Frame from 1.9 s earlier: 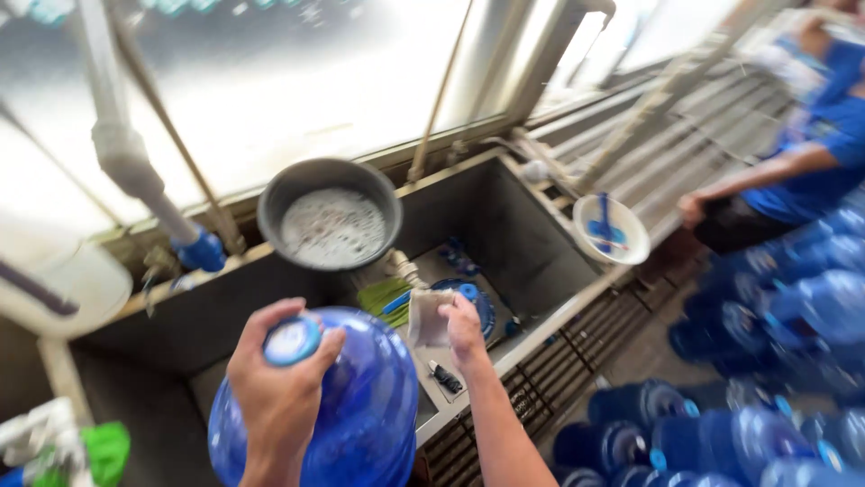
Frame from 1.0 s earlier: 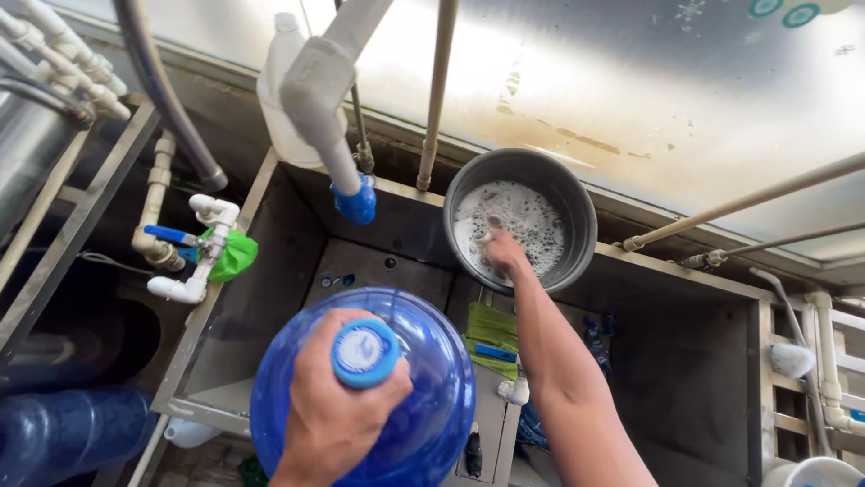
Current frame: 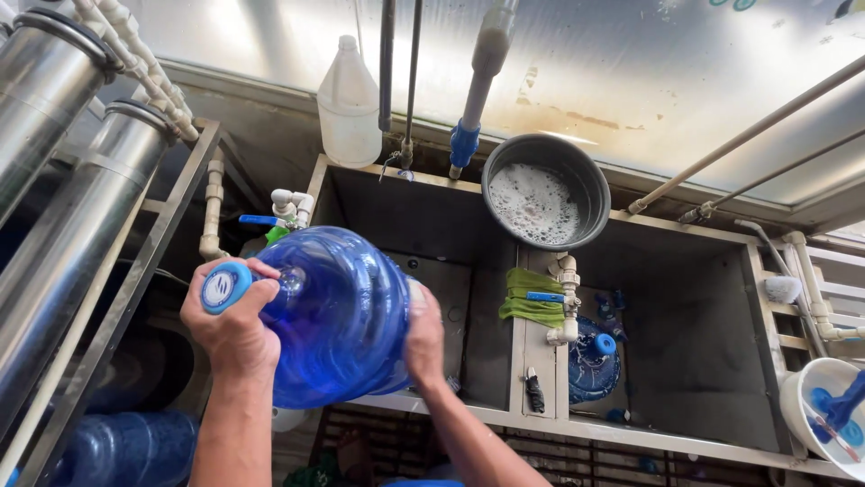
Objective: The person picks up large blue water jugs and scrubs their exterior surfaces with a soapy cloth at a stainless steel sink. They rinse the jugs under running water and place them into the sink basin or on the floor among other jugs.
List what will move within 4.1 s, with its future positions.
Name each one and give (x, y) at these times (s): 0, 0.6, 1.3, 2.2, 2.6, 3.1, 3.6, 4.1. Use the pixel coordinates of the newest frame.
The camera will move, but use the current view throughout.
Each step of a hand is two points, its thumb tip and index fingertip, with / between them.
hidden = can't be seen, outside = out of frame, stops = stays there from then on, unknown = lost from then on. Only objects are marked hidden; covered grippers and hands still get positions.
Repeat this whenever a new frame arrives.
dark blue water jug with white label: (328, 318) (226, 357) (208, 374) (197, 377) (162, 413) (189, 378) (157, 382) (192, 354)
small beige scrubbing cloth: (414, 296) (381, 313) (384, 296) (363, 328) (201, 285) (312, 349) (264, 334) (202, 313)
left hand: (279, 283)/(245, 265) (99, 339)/(43, 347) (102, 377)/(27, 350) (28, 392)/outside (96, 407)/(47, 392) (23, 352)/outside (75, 373)/(17, 343) (97, 302)/(47, 288)
right hand: (416, 300)/(412, 280) (374, 318)/(389, 300) (375, 308)/(371, 289) (342, 335)/(365, 308) (147, 341)/(135, 311) (297, 352)/(312, 316) (277, 263)/(264, 251) (185, 341)/(194, 296)

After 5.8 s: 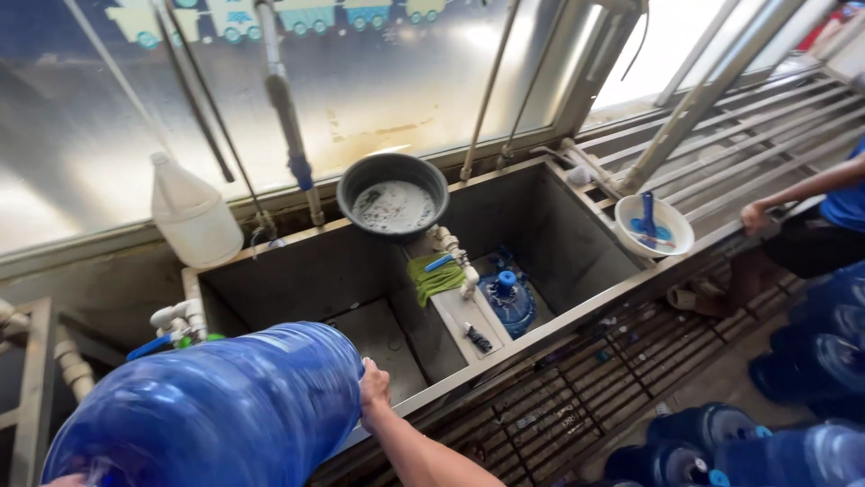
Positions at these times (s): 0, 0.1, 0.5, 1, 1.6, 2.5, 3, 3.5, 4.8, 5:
dark blue water jug with white label: (216, 413) (228, 388) (325, 323) (454, 246) (557, 190) (555, 277) (550, 277) (535, 288) stops
small beige scrubbing cloth: hidden hidden hidden hidden (602, 259) (585, 280) (608, 270) (573, 293) (581, 406) (623, 461)
right hand: (367, 362)/(359, 383) (384, 346)/(371, 366) (490, 313)/(467, 316) (578, 284)/(572, 285) (599, 254)/(592, 261) (589, 269)/(584, 277) (614, 256)/(605, 260) (572, 285)/(570, 280) (596, 399)/(601, 402) (640, 457)/(643, 460)

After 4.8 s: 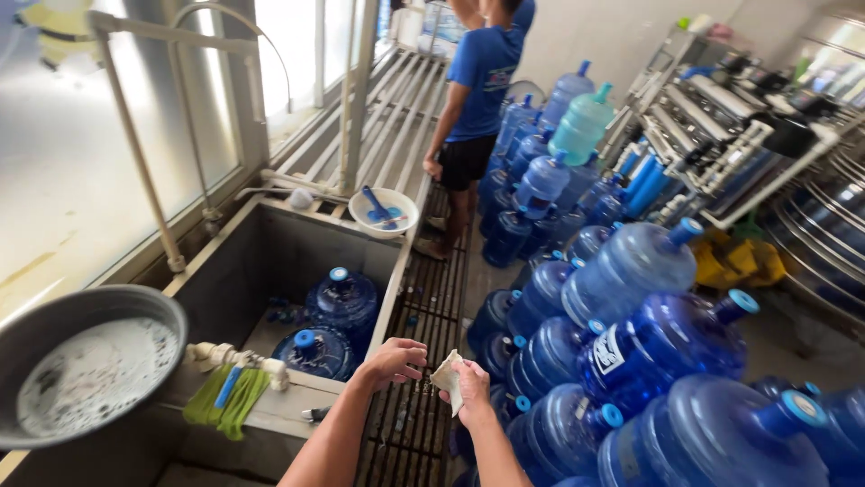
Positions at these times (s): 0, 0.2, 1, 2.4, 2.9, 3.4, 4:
light blue water jug: (710, 444) (710, 444) (710, 444) (606, 371) (399, 279) (314, 253) (285, 224)
small beige scrubbing cloth: (449, 377) (499, 390) outside (641, 485) (531, 336) (396, 232) (287, 167)
left hand: (425, 354)/(428, 351) (476, 366)/(479, 365) outside (638, 284)/(626, 258) (418, 200)/(390, 189) (288, 184)/(254, 184) (264, 173)/(230, 180)
right hand: (454, 363)/(458, 360) (506, 378)/(508, 376) outside (656, 472)/(653, 471) (540, 319)/(537, 319) (398, 209)/(393, 212) (286, 155)/(274, 156)

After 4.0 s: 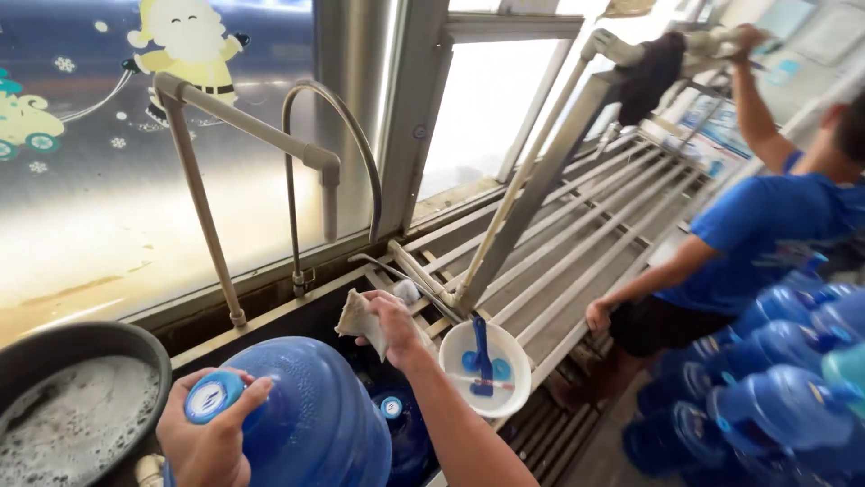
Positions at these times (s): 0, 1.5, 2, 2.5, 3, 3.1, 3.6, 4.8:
light blue water jug: (291, 422) outside outside outside outside outside outside outside
small beige scrubbing cloth: (361, 321) (123, 452) (301, 432) (212, 464) outside outside (332, 440) outside
left hand: (273, 376)/(224, 373) outside outside outside outside outside outside outside
right hand: (367, 307)/(357, 300) (137, 447)/(129, 445) (310, 439)/(296, 419) (226, 470)/(190, 476) outside outside (334, 453)/(327, 432) outside

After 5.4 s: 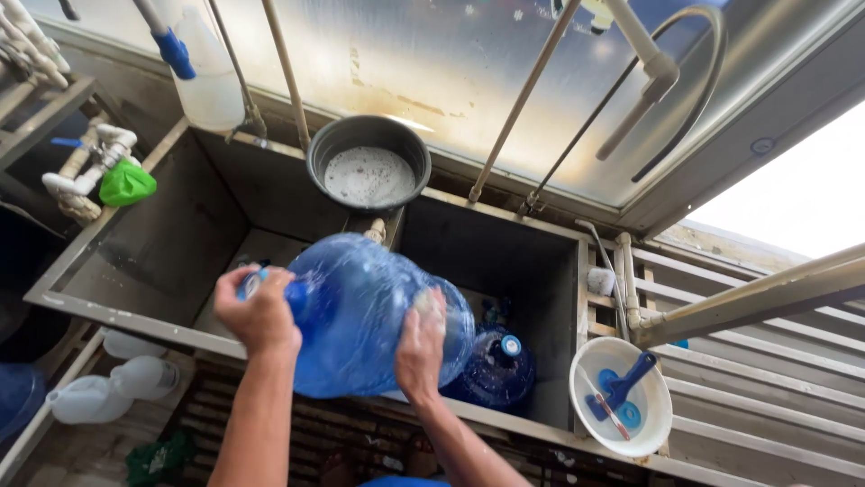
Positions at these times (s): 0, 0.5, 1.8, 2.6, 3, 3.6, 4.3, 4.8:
light blue water jug: (372, 319) (375, 314) (369, 317) (362, 321) (364, 329) (352, 331) (373, 274) (407, 266)
small beige scrubbing cloth: (426, 304) hidden (368, 283) (373, 293) (378, 235) hidden hidden hidden
left hand: (288, 270)/(256, 266) (317, 292)/(296, 267) (291, 278)/(261, 270) (265, 285)/(235, 283) (314, 337)/(294, 316) (240, 334)/(217, 312) (366, 247)/(362, 251) (441, 218)/(442, 222)
right hand: (418, 312)/(428, 287) (432, 273)/(421, 252) (348, 309)/(345, 279) (362, 310)/(364, 277) (376, 258)/(364, 248) (474, 358)/(460, 356) (490, 360)/(484, 364) (524, 340)/(517, 342)

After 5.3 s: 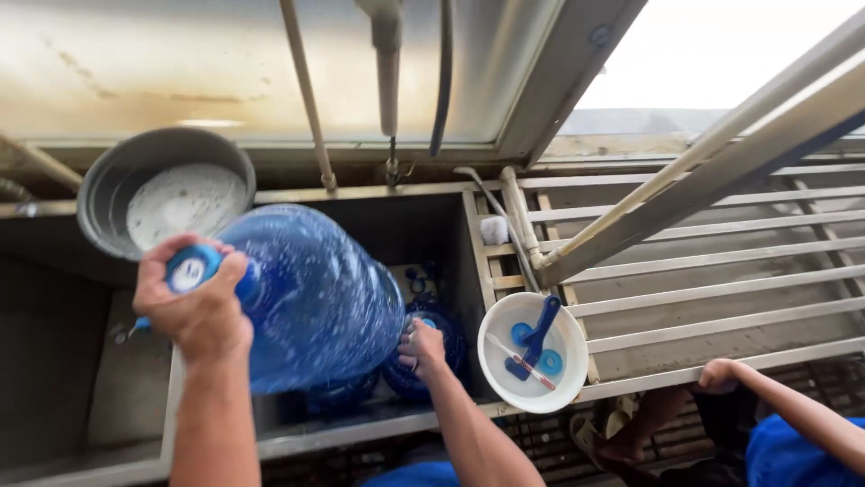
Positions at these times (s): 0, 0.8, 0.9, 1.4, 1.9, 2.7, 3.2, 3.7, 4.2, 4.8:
light blue water jug: (308, 300) (360, 267) (367, 270) (393, 258) (416, 252) (408, 261) (408, 261) (408, 261) hidden hidden
small beige scrubbing cloth: (409, 329) (434, 358) (435, 357) (443, 345) (452, 345) (421, 351) (338, 384) outside outside outside
left hand: (240, 246)/(193, 232) (363, 267)/(340, 253) (371, 271)/(352, 258) (406, 245)/(389, 241) (425, 247)/(405, 226) (353, 349)/(349, 343) (269, 409)/(269, 399) outside outside unknown
right hand: (414, 317)/(408, 326) (430, 331)/(425, 342) (430, 330)/(423, 342) (442, 327)/(431, 334) (453, 322)/(443, 327) (421, 334)/(413, 337) (331, 366)/(324, 370) outside outside outside

